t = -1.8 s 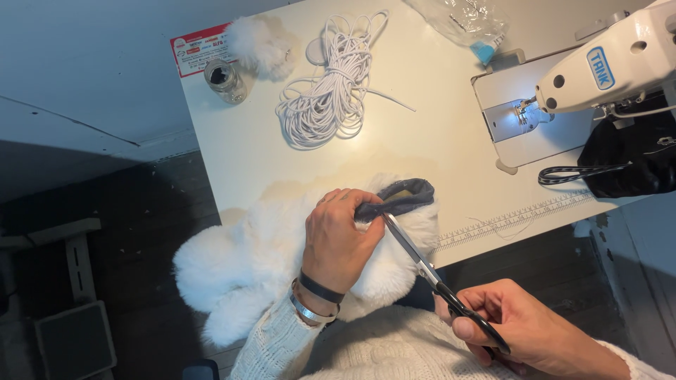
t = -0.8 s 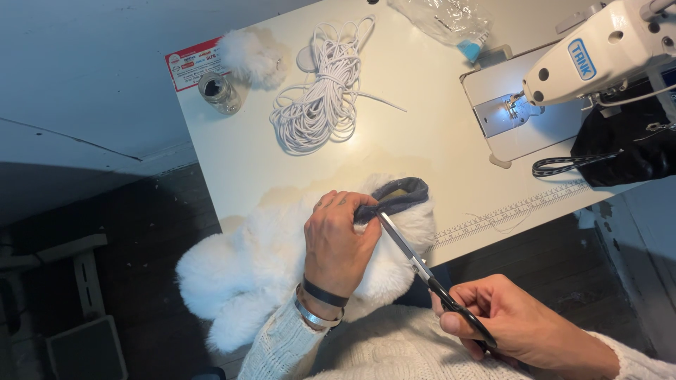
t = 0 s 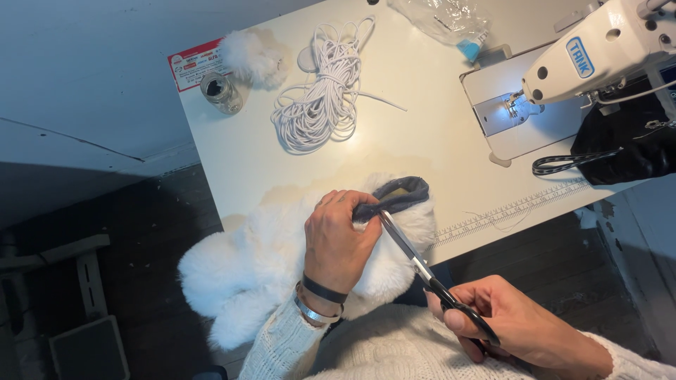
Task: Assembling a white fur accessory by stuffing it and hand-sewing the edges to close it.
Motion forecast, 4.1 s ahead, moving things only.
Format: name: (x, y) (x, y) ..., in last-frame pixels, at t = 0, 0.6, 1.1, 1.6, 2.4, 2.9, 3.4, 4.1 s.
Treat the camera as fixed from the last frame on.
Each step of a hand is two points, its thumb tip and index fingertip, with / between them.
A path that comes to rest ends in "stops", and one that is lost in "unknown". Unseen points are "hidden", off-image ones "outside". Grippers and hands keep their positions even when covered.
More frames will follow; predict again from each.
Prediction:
left hand: (376, 221)/(375, 208) (374, 222)/(374, 208) (375, 222)/(374, 209) (376, 222)/(374, 211) (374, 225)/(375, 213) (373, 227)/(375, 213) (372, 230)/(378, 214) (359, 222)/(361, 207)

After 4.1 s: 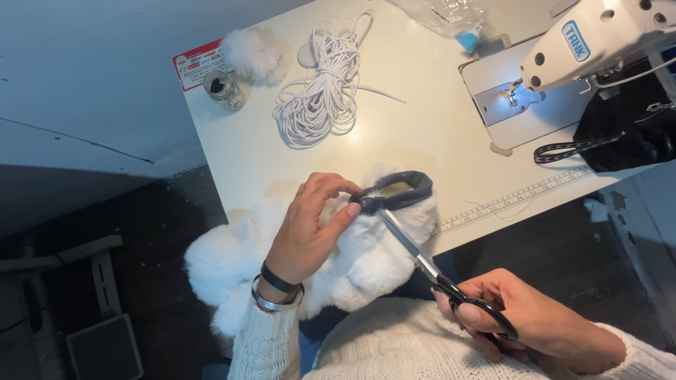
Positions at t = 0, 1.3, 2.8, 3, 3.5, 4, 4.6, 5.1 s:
black-handled scissors: (431, 271) (420, 266) (420, 268) (418, 268) stops
right hand: (453, 309)/(453, 321) (444, 293)/(445, 316) (441, 301)/(444, 320) (438, 301)/(445, 321) (439, 298)/(447, 321) (430, 301)/(435, 315) stops

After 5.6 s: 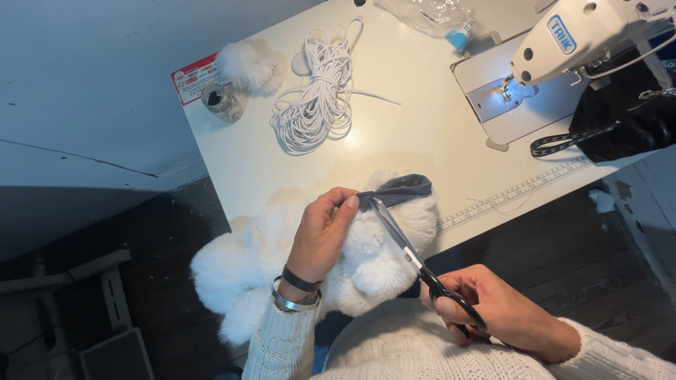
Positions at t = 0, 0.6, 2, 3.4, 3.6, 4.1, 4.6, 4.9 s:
white fur accessory with dark cuff: (318, 255) (320, 255) (319, 256) (310, 265) stops
black-handled scissors: (417, 264) (417, 264) (415, 265) (451, 199) (450, 196) (472, 132) (416, 146) (416, 146)
left hand: (355, 202)/(364, 201) (356, 203)/(365, 201) (364, 211)/(368, 207) (363, 214)/(371, 215) (367, 216)/(374, 218) (330, 217)/(340, 215) (343, 223)/(346, 219) (341, 222)/(344, 217)
right hand: (432, 301)/(438, 315) (434, 306)/(438, 315) (431, 307)/(435, 316) (526, 208)/(506, 177) (517, 182)/(502, 170) (510, 166)/(520, 144) (409, 190)/(395, 169) (388, 219)/(384, 217)

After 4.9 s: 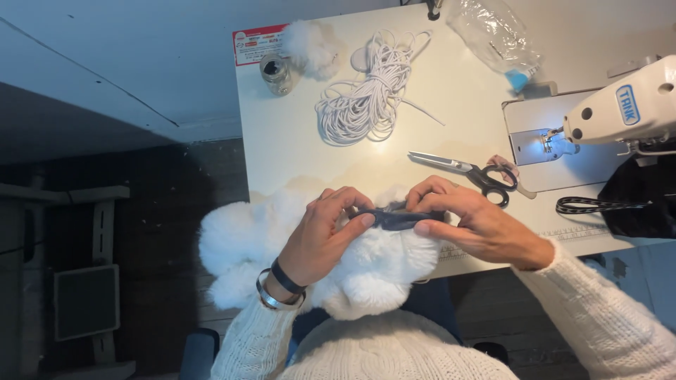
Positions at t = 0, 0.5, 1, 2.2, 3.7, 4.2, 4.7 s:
white fur accessory with dark cuff: (327, 250) (322, 253) (313, 239) (322, 240) (304, 244) (311, 245) (311, 255)
black-handled scissors: (465, 169) (465, 169) (471, 172) (451, 291) (499, 160) (467, 156) (467, 156)
left hand: (372, 219)/(374, 216) (386, 238)/(385, 223) (356, 184)/(354, 172) (419, 215)/(426, 207) (368, 214)/(379, 207) (378, 223)/(390, 219) (387, 239)/(391, 225)
right hand: (415, 230)/(410, 227) (417, 221)/(412, 221) (502, 203)/(503, 179) (470, 341)/(453, 348) (526, 184)/(531, 160) (462, 195)/(449, 170) (419, 232)/(415, 233)

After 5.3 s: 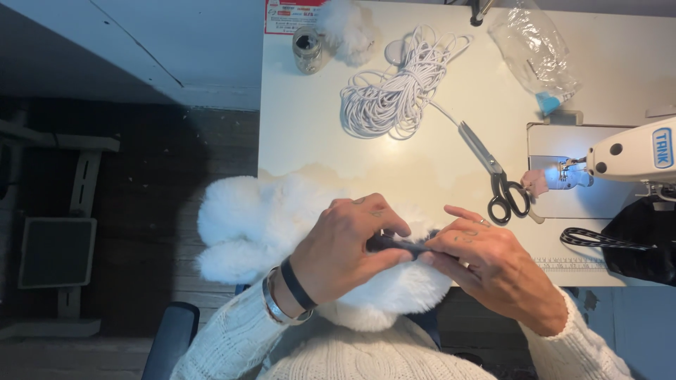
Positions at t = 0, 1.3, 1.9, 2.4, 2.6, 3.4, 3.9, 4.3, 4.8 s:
white fur accessory with dark cuff: (322, 246) (316, 260) (316, 258) (310, 259) (302, 259) (328, 268) (339, 250) (348, 252) (352, 252)
left hand: (400, 254)/(401, 246) (384, 268)/(388, 250) (384, 276)/(387, 263) (385, 261)/(390, 261) (391, 260)/(393, 259) (361, 250)/(368, 244) (377, 237)/(377, 233) (475, 251)/(481, 235) (429, 267)/(428, 256)
right hand: (428, 262)/(423, 253) (429, 268)/(423, 264) (424, 284)/(419, 274) (413, 291)/(406, 283) (407, 289)/(401, 281) (416, 272)/(420, 261) (446, 264)/(460, 225) (505, 271)/(507, 260) (474, 290)/(475, 289)

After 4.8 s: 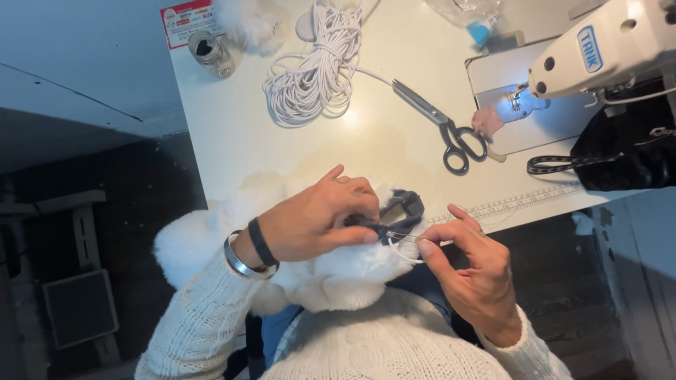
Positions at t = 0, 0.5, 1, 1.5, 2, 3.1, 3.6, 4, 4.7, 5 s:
white fur accessory with dark cuff: (294, 248) (293, 252) (298, 251) (298, 253) (284, 254) (330, 285) (330, 277) (327, 284) (316, 278) (313, 278)
left hand: (371, 239)/(370, 229) (365, 225)/(371, 227) (366, 224)/(372, 219) (368, 236)/(377, 231) (370, 240)/(383, 226) (354, 249)/(296, 254) (309, 254)/(311, 244) (306, 257)/(313, 250) (294, 247)/(294, 243) (304, 249)/(306, 241)
right hand: (423, 248)/(423, 247) (408, 256)/(410, 256) (407, 253)/(409, 255) (396, 253)/(396, 250) (395, 248)/(391, 227) (460, 223)/(454, 203) (350, 240)/(350, 228) (345, 250)/(338, 236) (358, 242)/(352, 228) (359, 230)/(352, 224)

